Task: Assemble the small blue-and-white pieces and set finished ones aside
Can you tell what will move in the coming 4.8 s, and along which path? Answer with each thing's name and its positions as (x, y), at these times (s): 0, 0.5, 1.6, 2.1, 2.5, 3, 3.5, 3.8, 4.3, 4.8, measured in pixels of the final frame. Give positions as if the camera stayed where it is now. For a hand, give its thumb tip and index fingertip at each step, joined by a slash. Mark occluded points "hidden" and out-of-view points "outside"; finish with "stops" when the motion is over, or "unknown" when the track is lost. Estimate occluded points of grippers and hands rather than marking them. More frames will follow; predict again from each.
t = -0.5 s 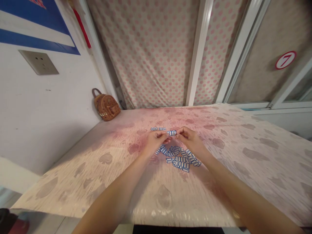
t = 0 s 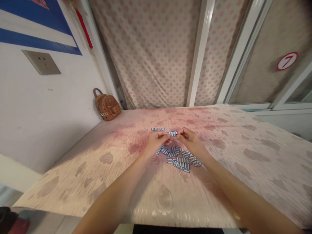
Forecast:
small blue-and-white striped piece: hidden hidden (175, 146) (176, 150) (175, 150) (174, 137) hidden hidden hidden hidden
left hand: (172, 134)/(173, 137) (171, 134)/(171, 136) (166, 136)/(167, 137) (165, 136)/(167, 138) (165, 136)/(167, 138) (167, 136)/(168, 137) (172, 135)/(173, 138) stops
right hand: (177, 135)/(178, 137) (177, 135)/(180, 136) (179, 142)/(178, 144) (180, 153)/(180, 149) (181, 151)/(176, 148) (178, 139)/(179, 140) (179, 136)/(182, 139) (178, 136)/(180, 139) (178, 135)/(179, 136) (178, 137)/(178, 138)

